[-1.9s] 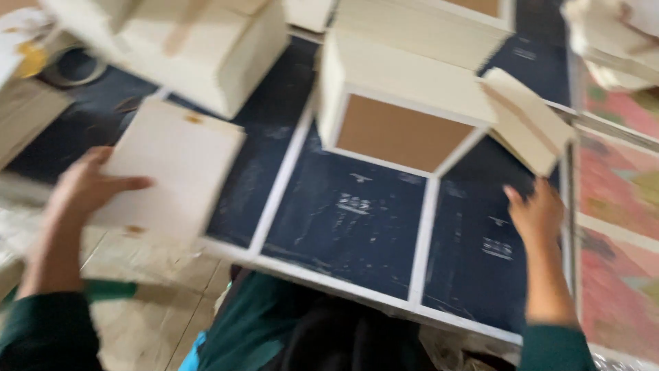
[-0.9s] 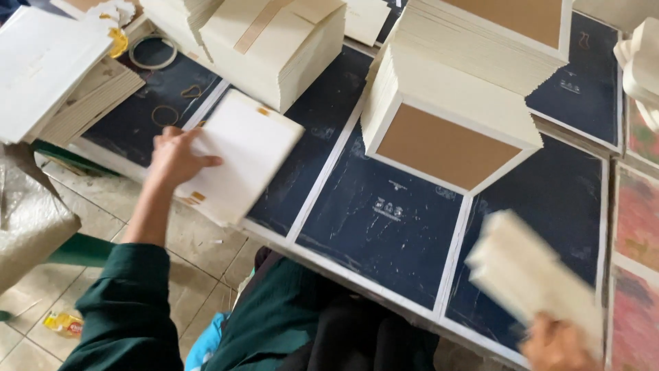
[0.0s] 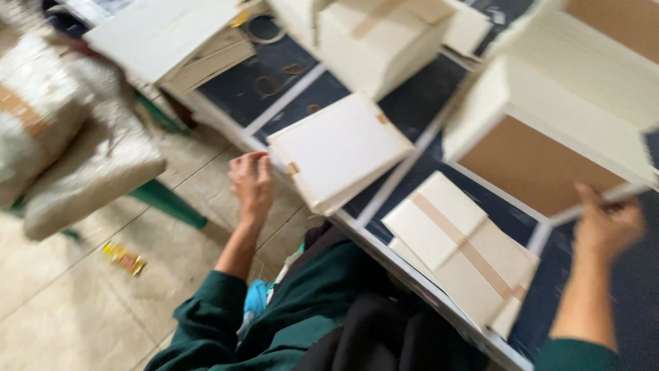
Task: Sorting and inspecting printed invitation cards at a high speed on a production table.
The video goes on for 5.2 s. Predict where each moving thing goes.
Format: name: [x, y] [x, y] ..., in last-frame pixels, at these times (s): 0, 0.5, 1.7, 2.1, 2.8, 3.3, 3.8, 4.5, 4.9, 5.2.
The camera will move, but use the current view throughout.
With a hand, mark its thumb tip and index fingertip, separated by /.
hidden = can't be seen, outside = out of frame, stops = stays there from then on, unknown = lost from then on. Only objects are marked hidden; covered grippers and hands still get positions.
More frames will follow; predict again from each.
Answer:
cream gatefold invitation card: [338, 147] [330, 146] [529, 262] [482, 242] [458, 121] [566, 195] [580, 240] [481, 250] [477, 248] [486, 245]
brown board with white border: [537, 167] [547, 175] [441, 217] [441, 217] [441, 217] [441, 217] [441, 217] hidden hidden hidden
red-handled cutter blade: hidden hidden hidden hidden hidden [489, 273] [637, 326] [548, 329] [541, 330] [533, 325]
white tape backing strip: hidden hidden [541, 212] [499, 224] outside outside stops
left hand: [265, 158]/[265, 156] [284, 158]/[264, 156] [475, 240]/[478, 211] [453, 201]/[443, 213] [396, 133]/[395, 140] [517, 214]/[509, 182] [473, 210]/[478, 195] [403, 234]/[419, 221] stops
right hand: [581, 186]/[600, 198] [621, 204]/[625, 212] [548, 240]/[550, 210] [487, 270]/[478, 239] outside [486, 270]/[504, 262] [606, 327]/[610, 335] [521, 315]/[526, 320] [515, 316]/[520, 319] [507, 310]/[512, 317]

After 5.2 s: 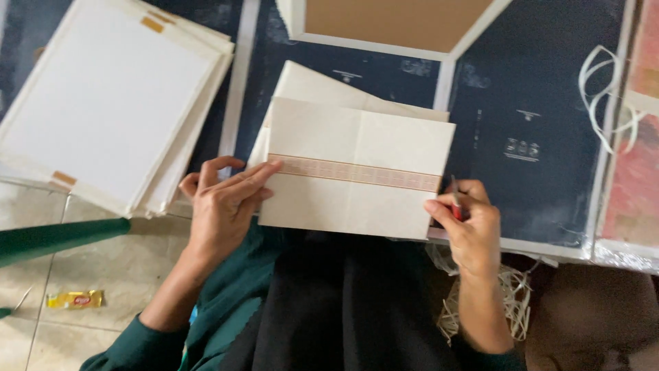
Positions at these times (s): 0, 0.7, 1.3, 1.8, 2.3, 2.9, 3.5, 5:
cream gatefold invitation card: [354, 172] [341, 185] [331, 187] [348, 194] stops
cream gatefold invitation card: [108, 101] [108, 101] [108, 101] [108, 101] [113, 108] [211, 120] [163, 132] [285, 131]
brown board with white border: [386, 19] [386, 19] [386, 19] outside [448, 78] [377, 180] stops
red-handled cutter blade: [456, 204] [458, 201] [448, 208] [504, 27] [532, 166] [423, 169] [227, 263] hidden
left hand: [268, 189]/[275, 163] [265, 184]/[274, 164] [272, 193]/[290, 145] [262, 148]/[245, 114] [66, 154]/outside [57, 187]/outside [189, 260]/[190, 195] [168, 112]/[191, 127]
right hand: [426, 201]/[434, 203] [429, 199]/[434, 199] [426, 203]/[438, 208] [488, 17]/[504, 18] [529, 151]/[525, 142] [414, 184]/[420, 153] [229, 259]/[192, 220] [470, 192]/[440, 151]

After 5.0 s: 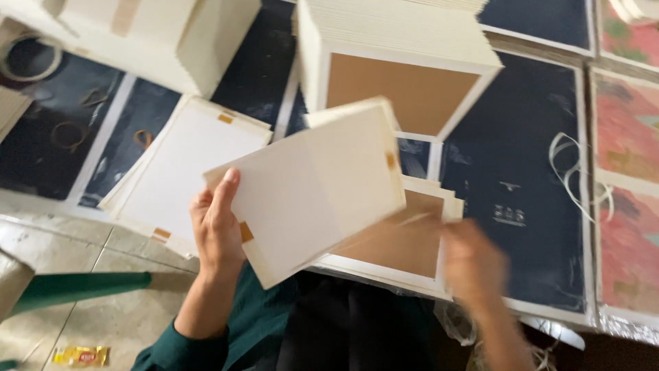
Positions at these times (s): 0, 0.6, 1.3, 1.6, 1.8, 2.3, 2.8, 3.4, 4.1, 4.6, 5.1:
cream gatefold invitation card: [309, 191] [260, 135] [440, 203] [391, 222] [385, 223] [380, 222] [386, 219] [380, 222] [366, 191] stops
cream gatefold invitation card: [180, 170] [180, 170] [180, 170] [180, 170] [180, 170] [180, 170] [180, 170] [180, 170] [194, 177] [98, 174] [400, 232]
brown board with white border: [402, 93] [402, 93] [402, 93] [402, 93] [402, 93] [402, 93] [402, 93] [402, 93] [401, 93] [407, 194] [333, 268]
red-handled cutter blade: hidden hidden [550, 263] [502, 264] [486, 259] [474, 256] [464, 259] [463, 259] [483, 118] [515, 226] [373, 207]
white tape backing strip: [396, 227] [603, 161] hidden hidden hidden hidden hidden hidden hidden hidden hidden
left hand: [234, 173]/[246, 184] [211, 190]/[190, 168] [241, 193]/[248, 145] [317, 220]/[308, 189] [315, 228]/[316, 200] [315, 228]/[319, 199] [320, 229]/[322, 198] [316, 232]/[329, 200] [168, 222]/[108, 218] [59, 230]/[32, 241] [334, 243]/[329, 206]
right hand: [462, 248]/[432, 211] [550, 182]/[609, 162] [508, 255]/[524, 263] [471, 255]/[481, 267] [460, 255]/[468, 263] [452, 253]/[460, 259] [436, 253]/[447, 256] [443, 254]/[450, 261] [460, 107]/[482, 123] [485, 219]/[494, 217] [378, 225]/[376, 185]

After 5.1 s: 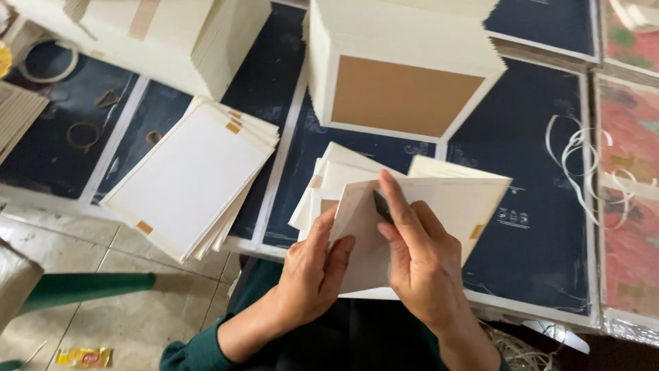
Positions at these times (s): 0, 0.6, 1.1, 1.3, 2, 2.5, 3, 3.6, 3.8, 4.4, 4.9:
cream gatefold invitation card: [412, 229] [347, 215] [199, 142] [230, 143] [409, 151] [466, 228] [398, 215] [393, 219] [389, 217] stops
red-handled cutter blade: [383, 206] hidden hidden hidden [474, 276] [596, 285] [496, 245] [483, 251] [478, 249] [472, 250] [459, 243]
white tape backing strip: hidden [352, 197] [532, 149] [570, 163] hidden hidden hidden hidden hidden hidden hidden
left hand: [343, 242]/[338, 205] [274, 184]/[282, 194] [98, 169]/[111, 171] [137, 174]/[143, 158] [378, 325]/[382, 250] [335, 222]/[328, 166] [320, 228]/[327, 211] [317, 230]/[325, 212] [319, 230]/[326, 212] [319, 231]/[326, 209] [320, 235]/[341, 187]
right hand: [387, 224]/[386, 184] [389, 248]/[354, 218] [608, 212]/[607, 187] [568, 194]/[600, 215] [486, 235]/[475, 239] [553, 254]/[573, 265] [471, 241]/[478, 244] [460, 245]/[466, 247] [450, 243]/[459, 245] [448, 244]/[456, 245] [441, 243]/[462, 252]

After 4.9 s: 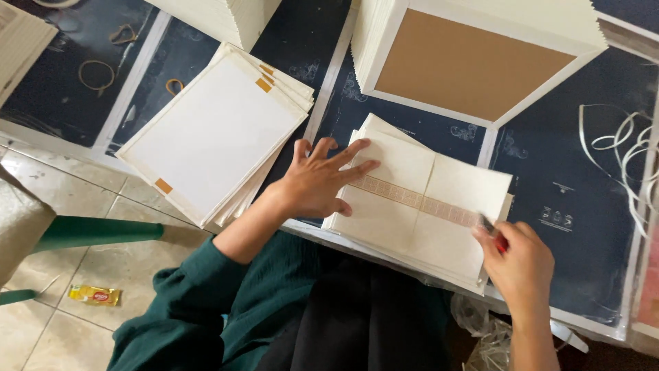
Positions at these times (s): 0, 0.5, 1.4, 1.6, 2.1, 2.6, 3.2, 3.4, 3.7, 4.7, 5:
cream gatefold invitation card: [422, 203] [500, 292] stops
cream gatefold invitation card: [212, 136] [209, 135] [126, 75] [144, 65] [430, 202] [428, 197] [286, 99] [243, 87] [339, 104] [562, 227] [506, 209]
brown board with white border: [468, 65] [471, 64] [515, 73] [594, 50] [459, 250] stops
brown board with white border: hidden hidden hidden [477, 105] [495, 93] stops
red-handled cutter blade: [495, 237] [557, 105] [600, 119] outside hidden hidden hidden hidden hidden outside [646, 306]
white tape backing strip: hidden hidden hidden hidden hidden [419, 171] [531, 183] [626, 181] [590, 190] [587, 180] [587, 180]
left hand: [348, 213]/[377, 164] [192, 171]/[123, 153] [74, 169]/[82, 209] [73, 170]/[84, 203] [364, 214]/[356, 175] [370, 203]/[367, 166] [196, 119]/[192, 108] [157, 124]/[144, 120] [286, 156]/[260, 115] [407, 268]/[426, 191] [402, 227]/[401, 209]
right hand: [475, 234]/[496, 246] [530, 88]/[550, 113] [578, 96]/[579, 107] [649, 110]/[652, 128] [533, 249]/[552, 218] [442, 219]/[431, 181] [599, 247]/[591, 204] outside [625, 215]/[639, 222] outside [605, 272]/[612, 272]

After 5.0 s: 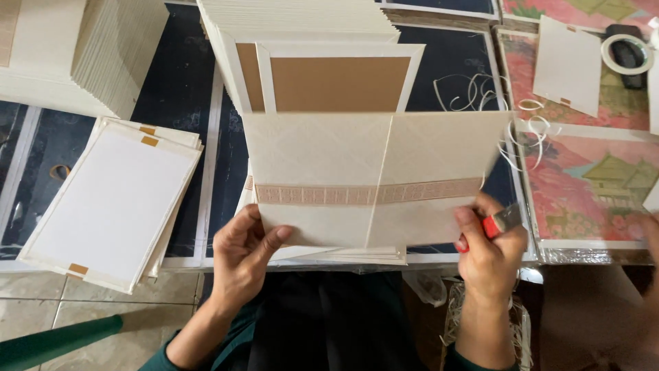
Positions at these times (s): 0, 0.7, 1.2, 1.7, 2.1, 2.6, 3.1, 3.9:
cream gatefold invitation card: [378, 183] [337, 199] [398, 201] [384, 204] [360, 199] [338, 187] [332, 194] [331, 196]
red-handled cutter blade: [495, 225] [422, 221] [516, 255] [504, 255] [480, 235] [438, 204] [424, 206] [421, 215]
left hand: [287, 230]/[281, 214] [259, 218]/[265, 215] [284, 240]/[249, 189] [275, 234]/[258, 182] [269, 229]/[262, 205] [265, 223]/[261, 193] [263, 231]/[261, 201] [265, 226]/[267, 201]
right hand: [462, 209]/[466, 207] [400, 215]/[407, 217] [480, 227]/[491, 234] [468, 237]/[478, 252] [447, 224]/[447, 230] [413, 206]/[417, 207] [401, 207]/[406, 207] [394, 213]/[406, 210]

